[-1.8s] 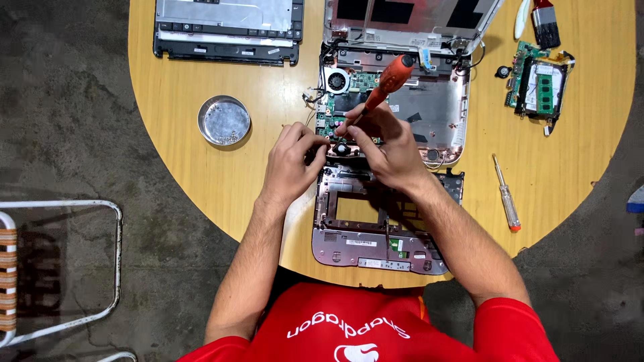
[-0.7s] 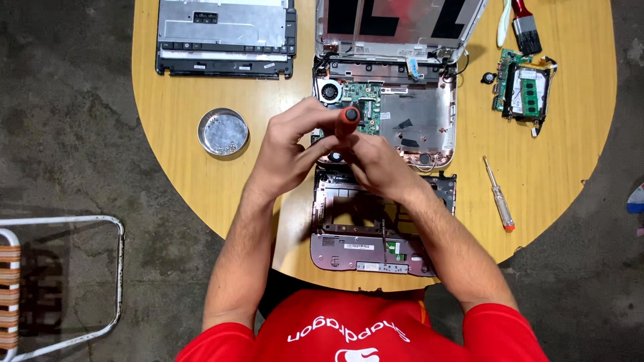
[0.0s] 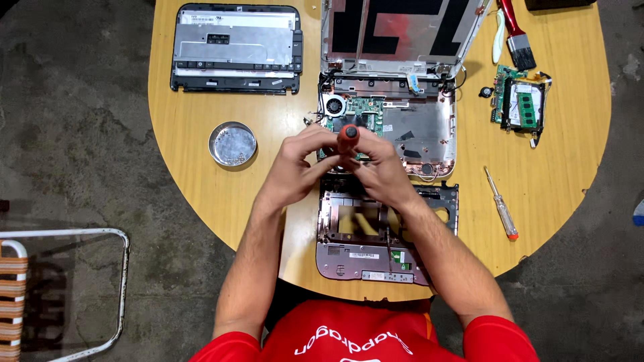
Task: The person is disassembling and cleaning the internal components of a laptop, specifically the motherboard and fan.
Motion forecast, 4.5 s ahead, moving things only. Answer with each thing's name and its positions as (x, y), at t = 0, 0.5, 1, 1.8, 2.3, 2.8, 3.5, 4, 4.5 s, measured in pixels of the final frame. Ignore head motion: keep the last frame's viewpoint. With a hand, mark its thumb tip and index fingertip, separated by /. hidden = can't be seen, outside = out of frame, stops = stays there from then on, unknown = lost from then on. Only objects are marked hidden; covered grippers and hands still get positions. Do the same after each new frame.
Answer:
orange-handled screwdriver: (347, 143) (339, 140) (346, 136) (347, 145) (335, 145) (337, 138) (396, 109) (428, 110) (433, 110)
left hand: (344, 156)/(351, 147) (345, 154)/(338, 153) (349, 149)/(345, 146) (350, 153)/(344, 149) (346, 155)/(338, 148) (342, 153)/(338, 146) (320, 148)/(319, 140) (334, 166)/(332, 164) (335, 165)/(334, 165)
right hand: (336, 154)/(337, 160) (339, 155)/(341, 155) (336, 144)/(338, 158) (333, 150)/(338, 161) (330, 158)/(337, 154) (338, 157)/(342, 159) (354, 143)/(352, 131) (382, 134)/(381, 125) (389, 135)/(388, 126)

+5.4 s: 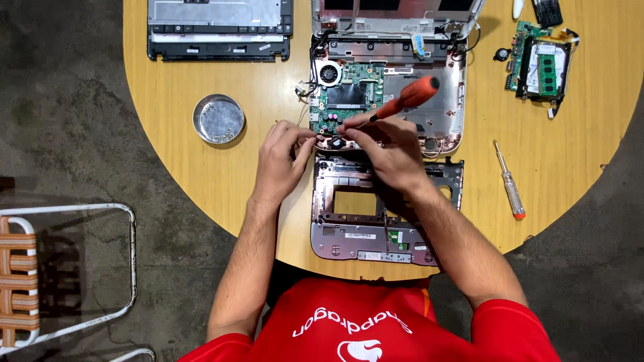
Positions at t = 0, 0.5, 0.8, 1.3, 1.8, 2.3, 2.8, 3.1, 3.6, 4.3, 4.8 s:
orange-handled screwdriver: (388, 109) (409, 104) (423, 94) (430, 91) (390, 100) (400, 106) (436, 98) (444, 93) (443, 93) (459, 92) (508, 77)
left hand: (314, 138)/(315, 135) (320, 146)/(320, 138) (332, 150)/(332, 141) (329, 146)/(333, 140) (329, 142)/(339, 137) (330, 140)/(338, 132) (321, 136)/(331, 125) (336, 154)/(337, 137) (337, 151)/(333, 140) (335, 139)/(335, 137) (328, 142)/(326, 134)
right hand: (348, 130)/(344, 120) (355, 125)/(352, 116) (372, 117)/(369, 109) (378, 112)/(375, 105) (351, 142)/(348, 136) (351, 134)/(349, 127) (380, 116)/(381, 111) (393, 110)/(392, 107) (393, 110)/(394, 107) (405, 105)/(406, 101) (439, 92)/(443, 87)

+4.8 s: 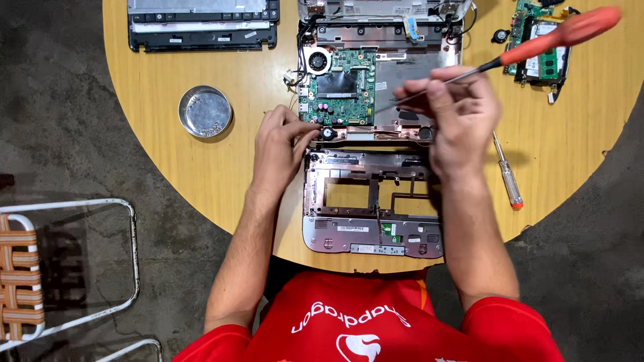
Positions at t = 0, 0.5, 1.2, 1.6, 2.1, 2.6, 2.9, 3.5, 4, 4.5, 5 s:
orange-handled screwdriver: (503, 60) (545, 108) (482, 126) stops
right hand: (430, 79)/(435, 73) (508, 148)/(509, 128) (479, 156)/(493, 156) (402, 132)/(402, 124) (377, 132)/(385, 129) (364, 124)/(370, 119) (365, 132)/(368, 125) (355, 121)/(363, 121) (357, 124)/(362, 119) (351, 119)/(362, 120) (352, 117)/(362, 117)

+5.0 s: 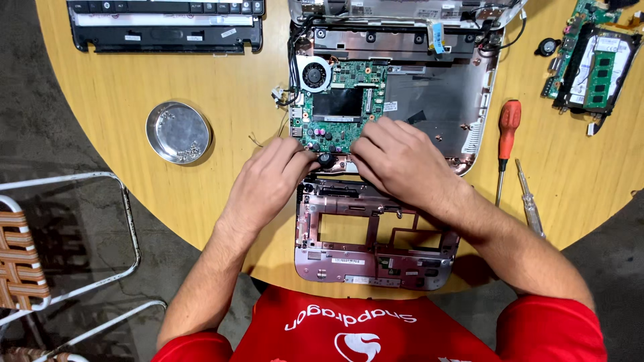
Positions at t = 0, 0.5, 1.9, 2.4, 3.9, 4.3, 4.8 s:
small round speaker with long wire: (325, 159) (324, 157) (319, 159) (315, 162) stops
left hand: (311, 160)/(309, 159) (311, 164)/(311, 159) (303, 161)/(307, 158) (297, 166)/(302, 165) (295, 166)/(300, 163) (296, 168)/(301, 164) (303, 171)/(309, 166)
right hand: (352, 154)/(363, 153) (355, 157)/(364, 152) (366, 158)/(367, 155) (363, 160)/(366, 157) (346, 151)/(352, 150) (339, 149)/(350, 149) (333, 155)/(339, 151)

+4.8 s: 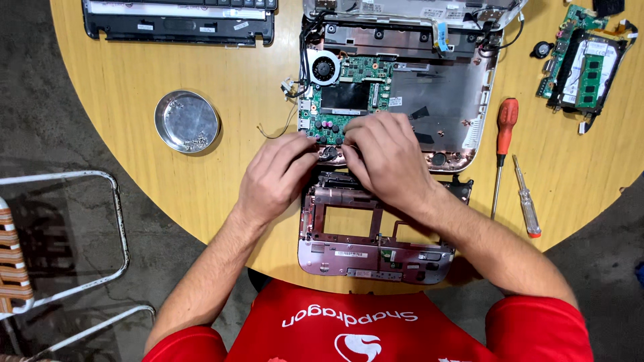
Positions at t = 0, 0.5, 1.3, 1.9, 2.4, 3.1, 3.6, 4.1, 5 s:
small round speaker with long wire: (324, 153) (320, 152) (361, 185) (515, 269) (567, 216) outside stops
small round black speaker: (541, 49) (541, 49) (541, 49) (541, 49) (541, 49) (541, 49) (541, 49) (540, 51) outside
left hand: (314, 159)/(319, 155) (310, 158)/(312, 154) (345, 195)/(353, 184) (525, 260)/(530, 270) (551, 204)/(576, 209) (440, 165)/(460, 143) (433, 162)/(442, 145) (404, 164)/(413, 148) (423, 165)/(435, 149)
right hand: (342, 144)/(348, 141) (345, 146)/(348, 141) (453, 200)/(450, 192) (545, 282)/(546, 260) (597, 224)/(600, 223) outside (557, 66)/(595, 31) (542, 63)/(558, 39) outside

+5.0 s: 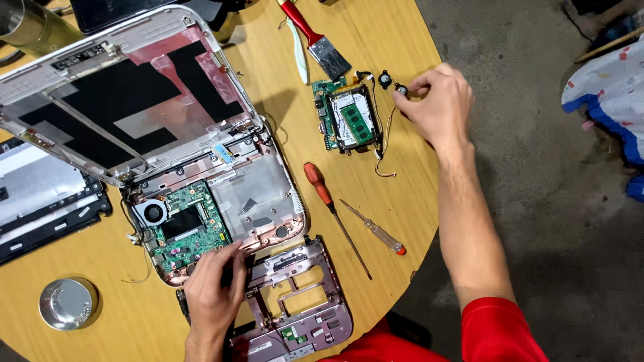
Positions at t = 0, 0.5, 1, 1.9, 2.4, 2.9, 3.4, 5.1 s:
purple laptop palm rest frame: (277, 307) (277, 307) (277, 307) (273, 308) (268, 322) (264, 325) (263, 325) (267, 285)
red-handled paintbrush: (317, 42) (317, 42) (317, 42) (317, 42) (317, 42) (317, 42) (317, 42) (326, 3)
left hand: (243, 256)/(237, 242) (182, 282)/(176, 271) (176, 315)/(171, 303) (170, 314)/(170, 307) (181, 334)/(173, 321) (182, 328)/(183, 321) (180, 319)/(180, 309) (182, 290)/(175, 285)
right hand: (395, 92)/(410, 89) (407, 158)/(418, 172) (341, 261)/(350, 259) (302, 278)/(302, 271) (296, 292)/(300, 273) (305, 292)/(302, 279) (318, 274)/(315, 259) outside

